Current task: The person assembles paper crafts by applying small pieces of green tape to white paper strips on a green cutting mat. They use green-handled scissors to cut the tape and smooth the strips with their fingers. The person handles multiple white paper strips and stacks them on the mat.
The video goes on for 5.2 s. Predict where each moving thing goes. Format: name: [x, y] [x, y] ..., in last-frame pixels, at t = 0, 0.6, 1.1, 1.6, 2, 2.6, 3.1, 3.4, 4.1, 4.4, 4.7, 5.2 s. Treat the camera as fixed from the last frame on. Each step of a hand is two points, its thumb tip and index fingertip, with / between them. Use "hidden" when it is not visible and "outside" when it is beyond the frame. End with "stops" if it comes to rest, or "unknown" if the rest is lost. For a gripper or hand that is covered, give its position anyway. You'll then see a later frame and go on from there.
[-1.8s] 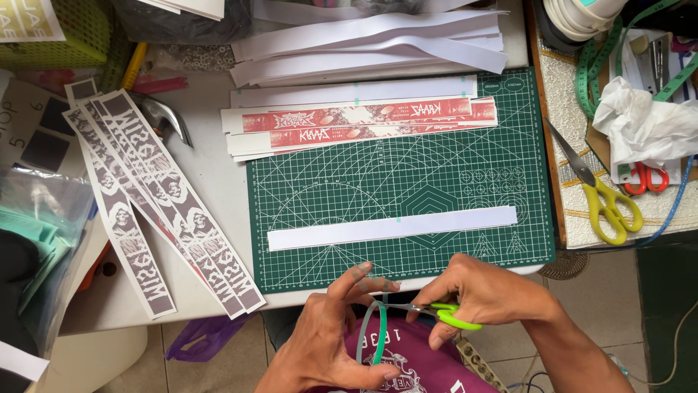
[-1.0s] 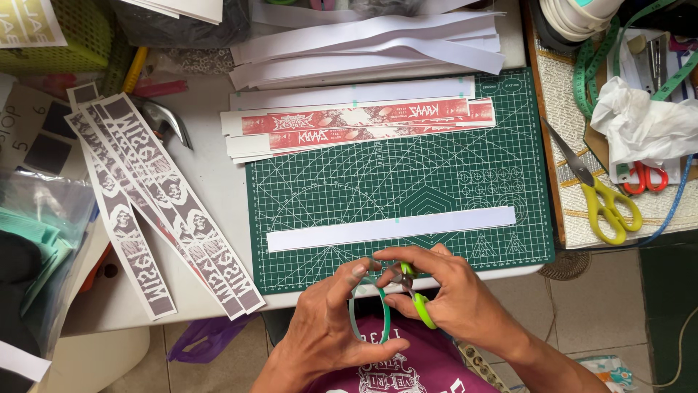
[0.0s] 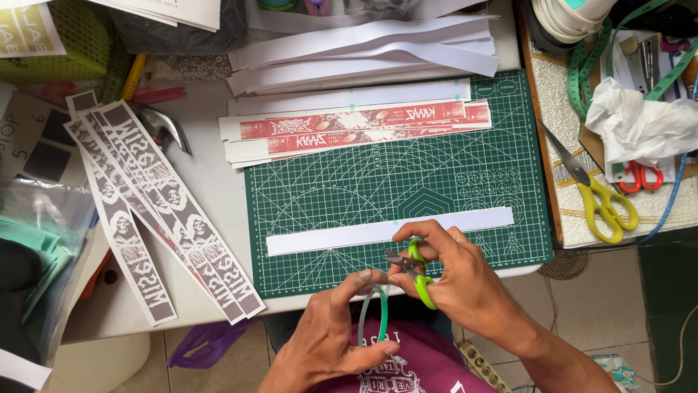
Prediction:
small green-handled scissors: [413, 269] [412, 267] [449, 317] [433, 323] [433, 321] [441, 310] [468, 206] [469, 180] [466, 168] stops
thin green tape roll: [373, 317] [373, 321] [364, 324] [369, 327] [371, 327] [365, 320] [356, 304] [351, 292] [371, 307] [372, 307] [356, 264] [336, 228]
left hand: [398, 347]/[363, 271] [393, 355]/[357, 269] [373, 363]/[337, 270] [379, 367]/[347, 270] [382, 367]/[348, 271] [378, 362]/[340, 267] [380, 341]/[327, 255] [378, 325]/[317, 245] [398, 343]/[355, 259] [398, 342]/[357, 260] [389, 290]/[346, 225] [372, 206]/[349, 157]
right hand: [393, 281]/[397, 239] [391, 280]/[393, 236] [437, 358]/[407, 311] [428, 370]/[403, 330] [427, 366]/[403, 329] [434, 351]/[408, 314] [455, 211]/[474, 203] [478, 193]/[482, 175] [399, 254]/[383, 225] [390, 262]/[375, 229] [430, 242]/[424, 201] [547, 212]/[555, 175]

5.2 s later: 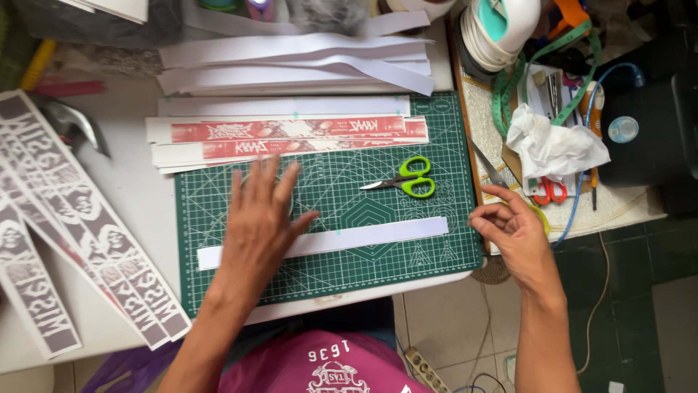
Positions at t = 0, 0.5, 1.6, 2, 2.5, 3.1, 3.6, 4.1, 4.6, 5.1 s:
thin green tape roll: [278, 239] [261, 204] stops
left hand: [316, 217]/[291, 167] [444, 297]/[449, 258] [447, 297]/[446, 255] [448, 297]/[447, 255] [446, 297]/[447, 255] [449, 298]/[450, 251] [451, 298]/[448, 251] [448, 297]/[444, 244] [447, 298]/[443, 243] [439, 290]/[435, 237]
right hand: [476, 223]/[482, 189] [446, 212]/[443, 178] [435, 220]/[426, 183] [436, 228]/[426, 186] [436, 228]/[431, 187] [454, 252]/[441, 224] [463, 254]/[449, 228] [471, 256]/[468, 239] [456, 259]/[464, 251] [462, 266]/[476, 261]

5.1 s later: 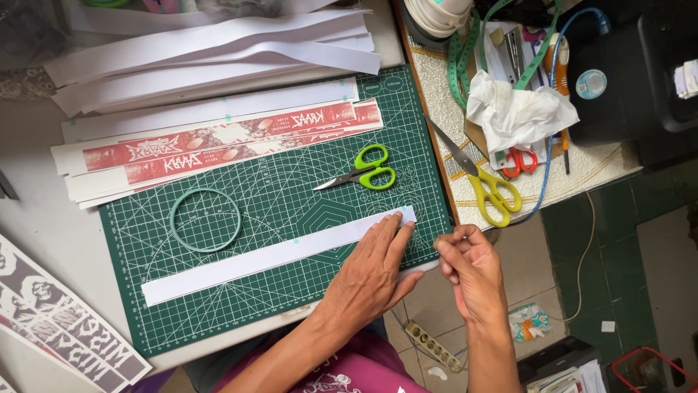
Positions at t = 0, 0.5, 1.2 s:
left hand: [417, 276]/[406, 222] [378, 238]/[409, 183] [402, 225]/[410, 183]
right hand: [441, 245]/[454, 237] [431, 243]/[438, 237] [435, 239]/[438, 239]

